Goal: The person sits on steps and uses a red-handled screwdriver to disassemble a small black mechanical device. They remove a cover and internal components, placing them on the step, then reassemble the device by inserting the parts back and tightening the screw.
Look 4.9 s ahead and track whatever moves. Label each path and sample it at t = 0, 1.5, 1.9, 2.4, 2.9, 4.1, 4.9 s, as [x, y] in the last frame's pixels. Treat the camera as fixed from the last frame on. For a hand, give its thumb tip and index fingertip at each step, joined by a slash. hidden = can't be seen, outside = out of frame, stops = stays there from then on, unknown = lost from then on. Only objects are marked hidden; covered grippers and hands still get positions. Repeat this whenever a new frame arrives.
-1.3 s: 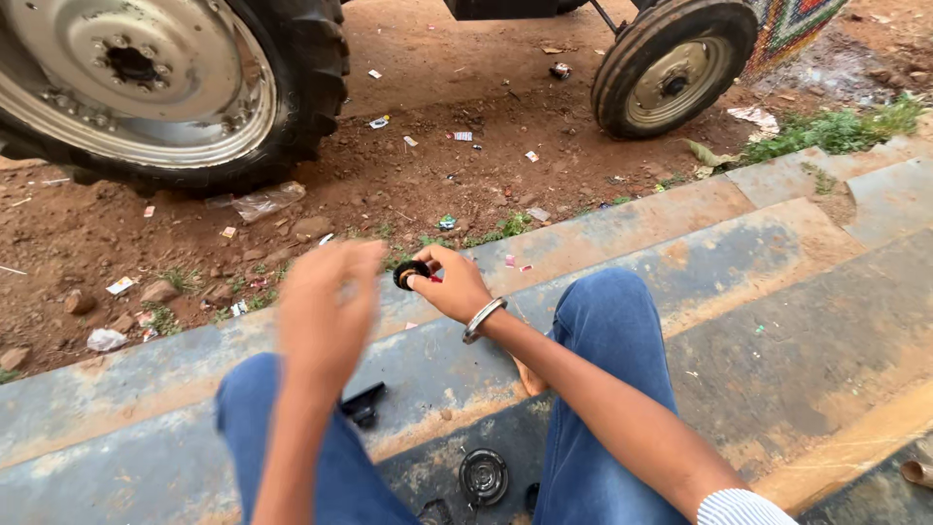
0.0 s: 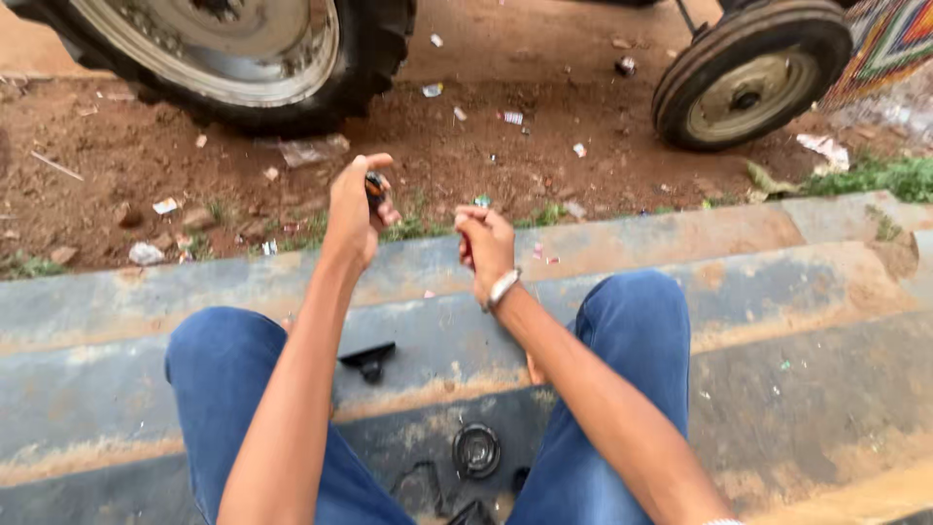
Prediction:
round black part with copper coil: [375, 191] [407, 208] [409, 207] [407, 207] [414, 204] [438, 190] [440, 201]
red-handled screwdriver: [466, 248] [442, 219] [444, 220] [443, 220] [455, 208] [488, 205] [483, 207]
left hand: [363, 162]/[386, 162] [415, 195]/[415, 193] [417, 193]/[416, 189] [416, 193]/[415, 191] [416, 215]/[422, 178] [436, 207]/[437, 162] [436, 221]/[450, 184]
right hand: [459, 224]/[457, 217] [425, 228]/[425, 208] [426, 226]/[429, 205] [424, 227]/[426, 207] [441, 220]/[437, 198] [463, 192]/[463, 193] [461, 208]/[471, 204]

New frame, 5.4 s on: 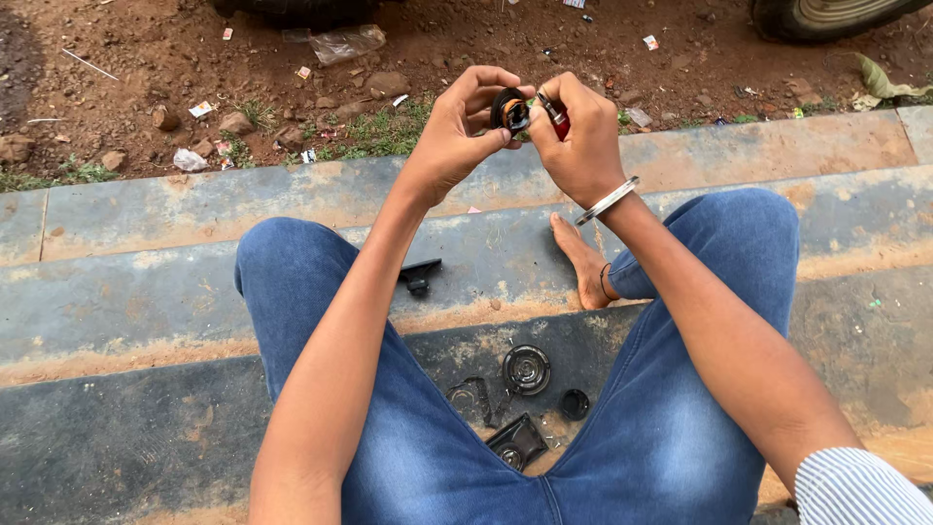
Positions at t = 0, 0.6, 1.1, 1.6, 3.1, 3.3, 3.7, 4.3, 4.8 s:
round black part with copper coil: [510, 112] [501, 102] [492, 102] [491, 105] [487, 100] [483, 93] [478, 114] [484, 123] [488, 124]
red-handled screwdriver: [555, 118] [564, 102] [568, 126] [598, 114] [626, 100] [610, 163] [606, 133] [591, 114] [582, 112]
left hand: [509, 137]/[512, 86] [516, 131]/[501, 81] [520, 126]/[493, 81] [512, 130]/[504, 89] [494, 126]/[496, 73] [506, 115]/[492, 65] [495, 132]/[502, 111] [518, 117]/[505, 121] [525, 103]/[509, 124]
right hand: [533, 104]/[546, 103] [546, 89]/[551, 94] [552, 87]/[555, 86] [578, 72]/[585, 68] [610, 61]/[602, 66] [557, 139]/[557, 143] [569, 101]/[570, 115] [590, 57]/[581, 87] [592, 42]/[590, 85]

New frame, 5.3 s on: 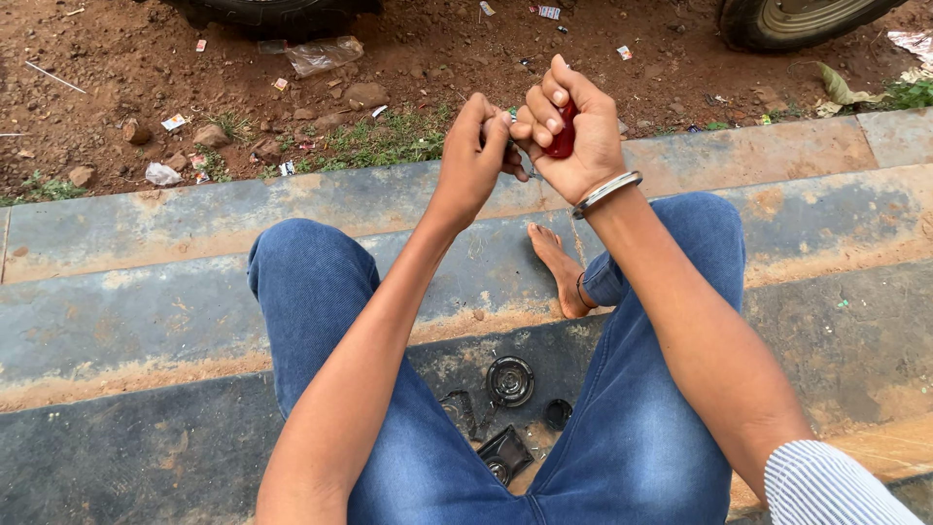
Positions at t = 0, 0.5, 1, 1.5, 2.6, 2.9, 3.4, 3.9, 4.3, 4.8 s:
round black part with copper coil: [487, 140] [474, 125] [477, 126] [506, 148] [487, 161] [485, 176] [484, 184] [476, 187] [469, 190] [450, 156]
red-handled screwdriver: [561, 127] [580, 128] [580, 126] [591, 116] [511, 156] hidden hidden hidden hidden hidden
left hand: [503, 110]/[500, 125] [500, 132]/[475, 82] [515, 135]/[478, 114] [527, 171]/[516, 135] [499, 179]/[492, 141] [494, 195]/[492, 155] [491, 205]/[486, 163] [473, 196]/[496, 177] [470, 196]/[483, 162] [472, 151]/[456, 143]
right hand: [563, 53]/[566, 99] [567, 73]/[577, 104] [571, 65]/[575, 102] [597, 52]/[591, 90] [506, 159]/[513, 143] [504, 175]/[505, 158] [505, 181]/[509, 162] [509, 179]/[519, 162] [531, 159]/[547, 154] [519, 192]/[497, 189]

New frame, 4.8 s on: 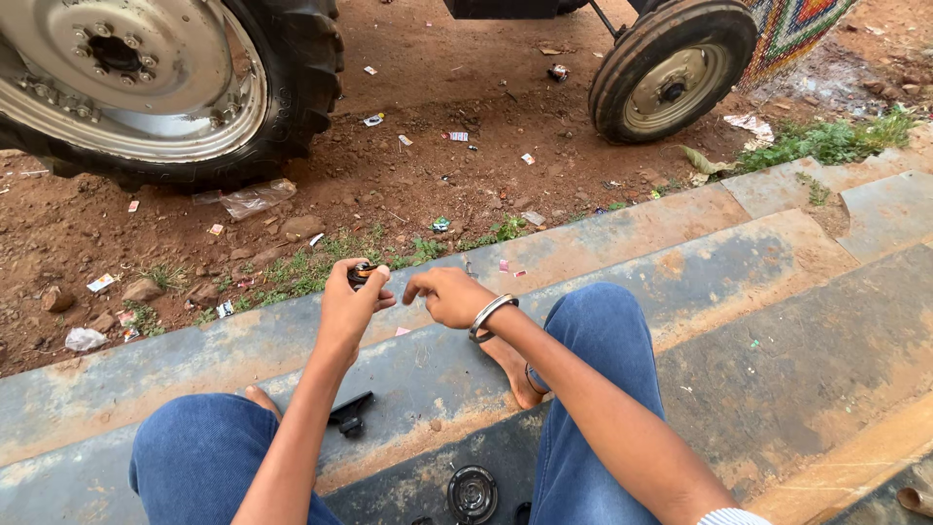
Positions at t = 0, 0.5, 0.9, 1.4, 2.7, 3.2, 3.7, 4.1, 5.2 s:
round black part with copper coil: [363, 276] [357, 272] [392, 287] [384, 287] [375, 305] [388, 303] [386, 272] [373, 267] [354, 261]
red-handled screwdriver: hidden hidden hidden hidden hidden [432, 267] [446, 275] [449, 270] [460, 268]
left hand: [383, 269]/[368, 262] [363, 248]/[369, 268] [386, 264]/[403, 281] [366, 263]/[384, 290] [369, 270]/[384, 303] [393, 264]/[406, 298] [383, 251]/[402, 247] [369, 239]/[397, 248] [352, 234]/[361, 238]
right hand: [433, 298]/[412, 298] [405, 299]/[382, 286] [397, 276]/[401, 266] [393, 292]/[408, 292] [403, 292]/[406, 286] [409, 259]/[413, 264] [420, 234]/[421, 239] [416, 236]/[420, 234] [423, 245]/[434, 259]

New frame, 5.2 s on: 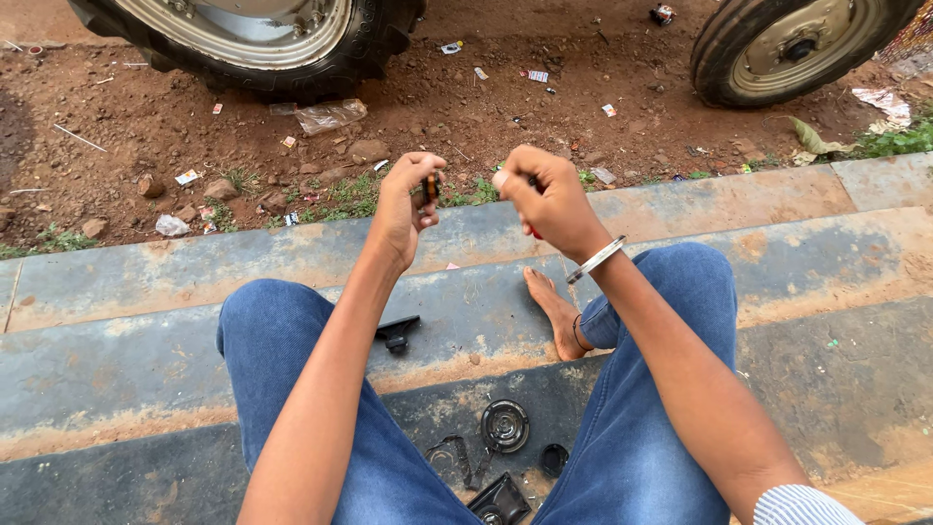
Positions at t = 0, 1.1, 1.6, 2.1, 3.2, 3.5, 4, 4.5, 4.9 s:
round black part with copper coil: [427, 190] [415, 186] [439, 199] [437, 203] [447, 204] [429, 186] [421, 185] [439, 188] [427, 181]
red-handled screwdriver: [534, 209] [606, 154] [510, 210] [505, 215] hidden hidden hidden [549, 212] [533, 234]
left hand: [429, 161]/[436, 168] [408, 171]/[432, 147] [437, 181]/[457, 154] [439, 183]/[448, 179] [451, 181]/[447, 174] [417, 160]/[429, 163] [404, 158]/[433, 171] [432, 161]/[453, 177] [415, 145]/[419, 164]
right hand: [500, 179]/[509, 196] [593, 118]/[597, 122] [473, 191]/[475, 188] [465, 205]/[467, 204] [466, 213]/[467, 207] [470, 222]/[470, 218] [503, 194]/[503, 190] [530, 155]/[531, 161] [502, 184]/[501, 193]

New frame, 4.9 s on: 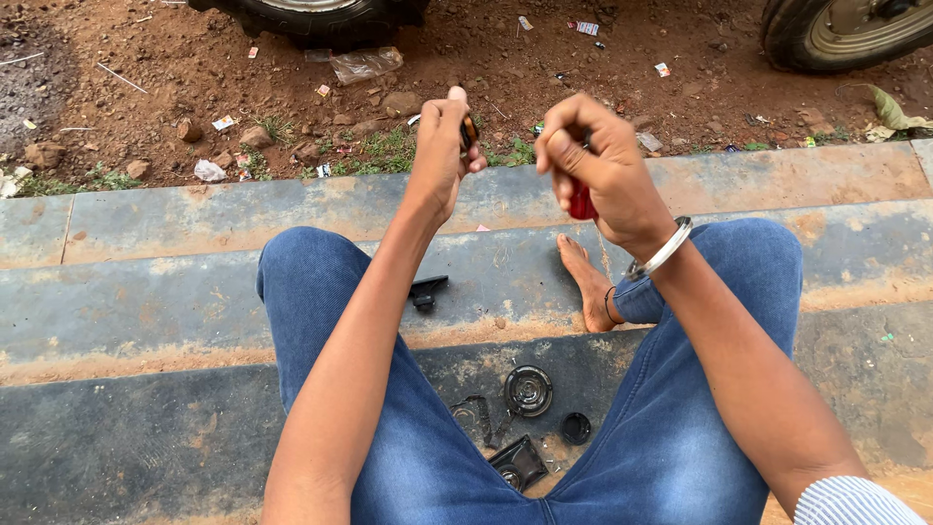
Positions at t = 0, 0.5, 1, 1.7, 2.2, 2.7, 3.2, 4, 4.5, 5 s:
round black part with copper coil: [468, 131] [476, 131] [484, 142] [483, 155] [483, 158] [476, 143] [450, 127] [496, 182] [491, 187] hidden
red-handled screwdriver: [583, 191] [613, 168] [658, 142] [605, 188] [567, 221] [558, 220] [585, 196] [628, 158] [668, 147] [707, 130]
left hand: [457, 90]/[460, 113] [463, 90]/[462, 104] [489, 117]/[491, 132] [488, 116]/[499, 163] [486, 111]/[496, 159] [474, 101]/[477, 134] [411, 83]/[460, 117] [507, 124]/[502, 187] [503, 136]/[491, 183] [437, 90]/[423, 115]
right hand: [553, 133]/[550, 144] [584, 108]/[582, 120] [671, 85]/[678, 93] [691, 60]/[702, 52] [509, 182]/[506, 189] [511, 185]/[509, 205] [547, 145]/[541, 165] [633, 81]/[621, 100] [707, 60]/[686, 82] [763, 53]/[737, 69]

